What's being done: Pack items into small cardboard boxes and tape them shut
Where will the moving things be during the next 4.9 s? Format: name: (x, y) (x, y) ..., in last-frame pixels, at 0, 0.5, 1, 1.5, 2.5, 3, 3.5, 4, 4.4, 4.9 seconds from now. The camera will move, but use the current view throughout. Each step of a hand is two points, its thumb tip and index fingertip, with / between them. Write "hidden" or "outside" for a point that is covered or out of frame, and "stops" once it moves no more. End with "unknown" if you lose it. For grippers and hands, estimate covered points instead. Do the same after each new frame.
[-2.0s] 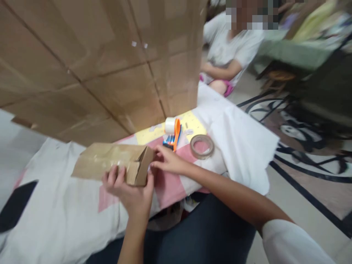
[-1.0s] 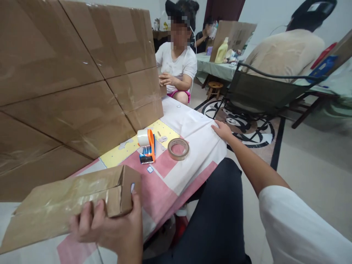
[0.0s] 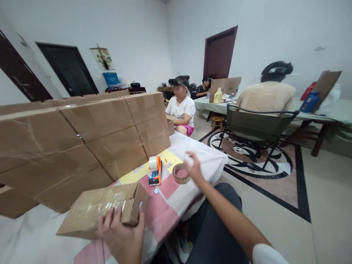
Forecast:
taped cardboard box with small white sticker: (107, 209) (109, 207) (115, 203) (114, 203) (185, 137) stops
small brown cardboard box: hidden hidden outside outside outside outside outside (10, 190) outside outside
green and white drink carton: hidden hidden hidden hidden hidden hidden hidden (29, 172) (47, 167) (1, 234)
left hand: (141, 207)/(124, 205) (141, 211)/(121, 208) (139, 213)/(121, 208) (139, 212)/(122, 207) (193, 144)/(189, 136) (182, 146)/(179, 140) outside (2, 203)/outside outside outside
right hand: (186, 160)/(187, 152) (142, 208)/(139, 189) (141, 208)/(143, 195) (140, 208)/(143, 192) (193, 143)/(195, 139) (197, 144)/(198, 145) (88, 189)/(87, 194) (29, 187)/(39, 177) (41, 179)/(48, 176) outside/(16, 210)

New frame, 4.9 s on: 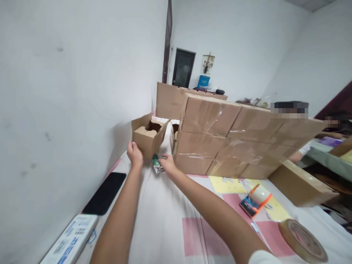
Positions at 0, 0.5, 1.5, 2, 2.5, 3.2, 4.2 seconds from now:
small brown cardboard box: (149, 137) (194, 195) outside outside outside (276, 245) (288, 259)
green and white drink carton: (158, 164) (289, 211) (267, 243) (248, 238) (239, 243) (257, 240) hidden
left hand: (133, 140)/(134, 138) (163, 193)/(161, 188) outside/(246, 245) outside/(245, 250) outside/(219, 256) outside/(226, 240) (254, 248)/(243, 226)
right hand: (158, 158)/(162, 153) (302, 229)/(273, 196) (281, 246)/(248, 219) (263, 239)/(232, 226) (255, 238)/(228, 229) (296, 215)/(284, 208) (279, 227)/(269, 222)

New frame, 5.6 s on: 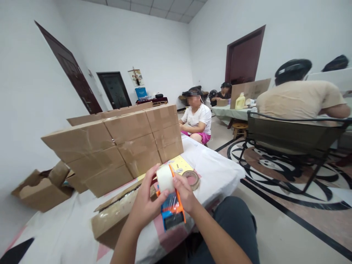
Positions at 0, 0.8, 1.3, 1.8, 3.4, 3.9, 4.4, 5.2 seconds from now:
orange and blue tape dispenser: (170, 195) (167, 202) (172, 185) (180, 180) (174, 184) (170, 183) (170, 186) (161, 190)
left hand: (167, 188)/(159, 166) (168, 197)/(160, 173) (171, 198)/(173, 204) (183, 205)/(183, 217) (175, 208)/(173, 217) (169, 208)/(167, 220) (169, 211)/(167, 220) (162, 216)/(162, 216)
right hand: (173, 178)/(165, 179) (170, 186)/(161, 194) (176, 178)/(172, 184) (191, 163)/(184, 169) (178, 168)/(177, 176) (176, 167)/(176, 175) (175, 168)/(173, 173) (165, 171)/(164, 178)

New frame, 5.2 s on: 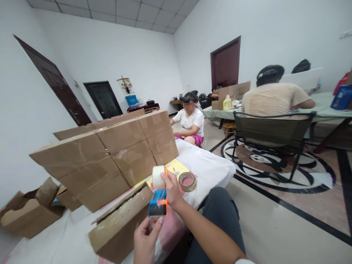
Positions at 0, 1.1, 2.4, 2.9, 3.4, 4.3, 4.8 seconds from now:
small brown cardboard box: (121, 226) (121, 226) (121, 226) (121, 226) (121, 226) (127, 215) (129, 215)
orange and blue tape dispenser: (158, 191) (160, 194) (177, 179) (162, 180) stops
left hand: (162, 217)/(161, 218) (156, 220)/(158, 236) (172, 223)/(164, 243) (155, 218)/(151, 206) (142, 220)/(139, 210) (139, 219)/(131, 200) (140, 220)/(137, 199)
right hand: (161, 173)/(161, 179) (162, 175)/(162, 182) (183, 160)/(178, 164) (159, 171)/(161, 172) (144, 202)/(142, 199) (139, 185)/(142, 190) (140, 192)/(140, 193)

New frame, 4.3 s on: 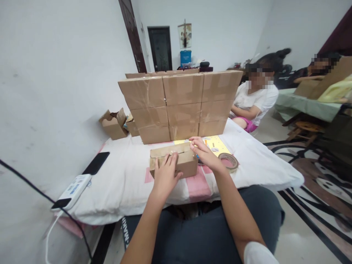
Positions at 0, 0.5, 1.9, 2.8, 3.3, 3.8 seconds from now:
small brown cardboard box: (173, 161) (172, 162) (173, 164) (204, 144) (252, 140) (236, 124)
left hand: (180, 169)/(178, 152) (181, 170)/(182, 154) (184, 166)/(188, 154) (203, 160)/(207, 158) (183, 161)/(185, 162) (170, 160)/(174, 161)
right hand: (191, 144)/(192, 149) (184, 150)/(184, 150) (187, 153)/(187, 142) (221, 165)/(237, 139) (252, 143)/(274, 140) (228, 128)/(246, 120)

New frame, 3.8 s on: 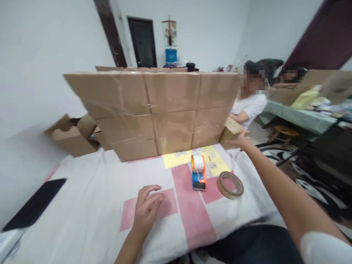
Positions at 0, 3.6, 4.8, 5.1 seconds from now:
small brown cardboard box: (73, 137) hidden (166, 185) (167, 189)
light blue snack packet: hidden (148, 178) (148, 194) (151, 198)
right hand: (226, 140)/(244, 132) (158, 184)/(157, 177) (146, 209)/(141, 199) (135, 204)/(133, 195)

